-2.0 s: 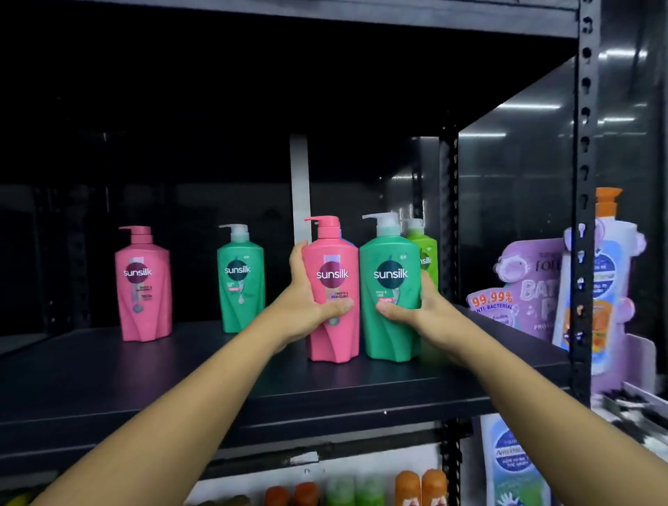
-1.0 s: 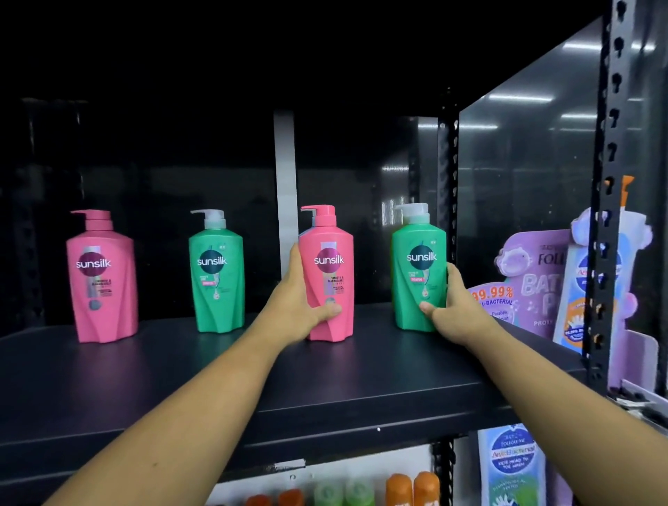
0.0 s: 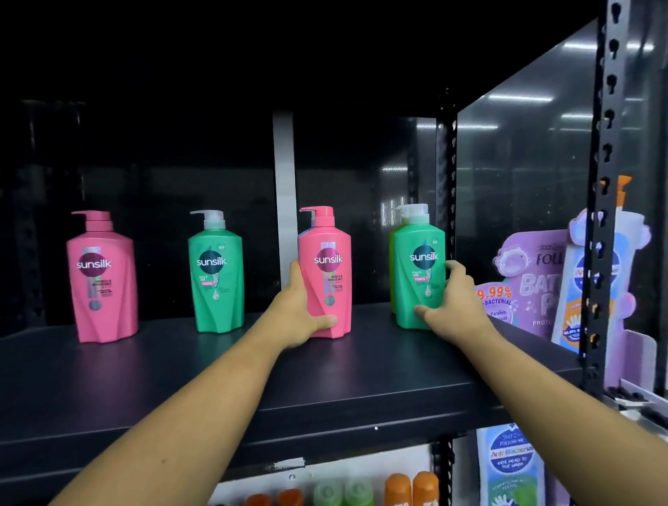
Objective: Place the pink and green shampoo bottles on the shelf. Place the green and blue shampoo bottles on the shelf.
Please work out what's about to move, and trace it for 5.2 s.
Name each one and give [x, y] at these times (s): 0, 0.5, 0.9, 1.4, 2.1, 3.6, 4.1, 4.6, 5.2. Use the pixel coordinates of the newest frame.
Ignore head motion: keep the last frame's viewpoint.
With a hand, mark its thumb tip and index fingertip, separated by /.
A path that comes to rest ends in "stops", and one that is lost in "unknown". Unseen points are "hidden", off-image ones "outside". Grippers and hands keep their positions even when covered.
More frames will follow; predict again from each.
left hand: [337, 322]/[310, 259] [329, 337]/[302, 307] [313, 359]/[291, 349] outside/[253, 486] unknown
right hand: [418, 312]/[444, 269] [376, 338]/[377, 326] [343, 369]/[339, 343] outside/[273, 472] unknown

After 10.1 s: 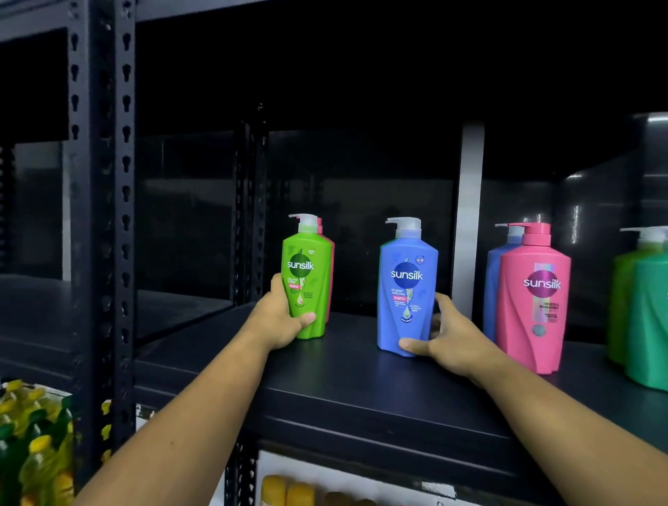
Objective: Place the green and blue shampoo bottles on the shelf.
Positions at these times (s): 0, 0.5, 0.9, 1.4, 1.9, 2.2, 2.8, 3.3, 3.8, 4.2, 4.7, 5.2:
left hand: [312, 316]/[292, 281] [309, 318]/[291, 286] [307, 318]/[288, 293] [309, 335]/[273, 310] [330, 374]/[323, 377] [372, 466]/[372, 408] outside unknown
right hand: [402, 348]/[418, 298] [395, 347]/[414, 307] [399, 334]/[419, 303] [387, 333]/[391, 314] [358, 392]/[352, 360] outside/[396, 422] outside unknown

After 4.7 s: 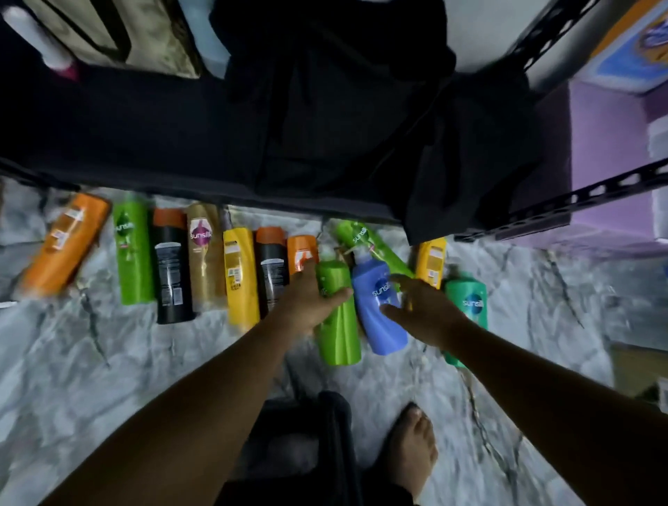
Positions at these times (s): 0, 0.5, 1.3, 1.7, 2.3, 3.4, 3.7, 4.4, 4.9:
lime-green Sunsilk pump bottle: [337, 312] [338, 318] [325, 368] [347, 403] [330, 431] hidden hidden hidden hidden
blue Sunsilk pump bottle: [378, 306] [379, 308] [377, 352] [394, 389] [401, 393] hidden hidden hidden hidden
left hand: [357, 290]/[324, 265] [363, 306]/[338, 263] [340, 385]/[322, 339] [347, 429]/[354, 371] [330, 473]/[336, 388] unknown
right hand: [383, 310]/[390, 278] [362, 294]/[369, 254] [359, 379]/[372, 335] [392, 425]/[395, 371] [412, 448]/[403, 370] unknown

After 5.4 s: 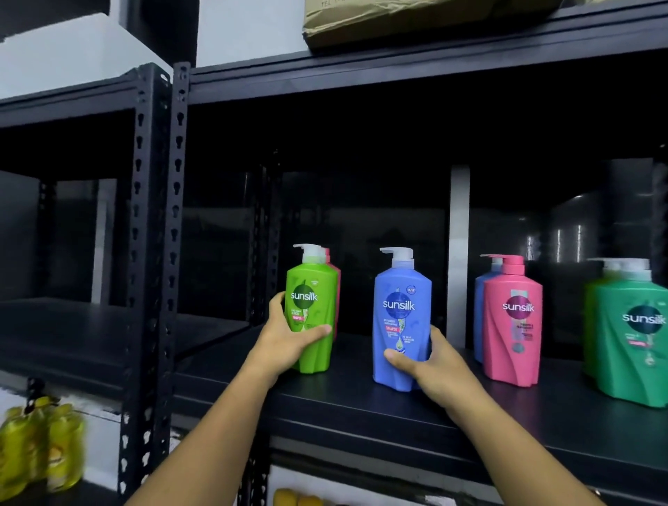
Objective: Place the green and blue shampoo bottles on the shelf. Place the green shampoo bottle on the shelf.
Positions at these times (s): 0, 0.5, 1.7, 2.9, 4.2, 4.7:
left hand: [331, 330]/[292, 292] [320, 336]/[297, 305] [373, 421]/[371, 392] unknown
right hand: [385, 356]/[404, 331] [391, 362]/[410, 344] [398, 453]/[385, 405] unknown

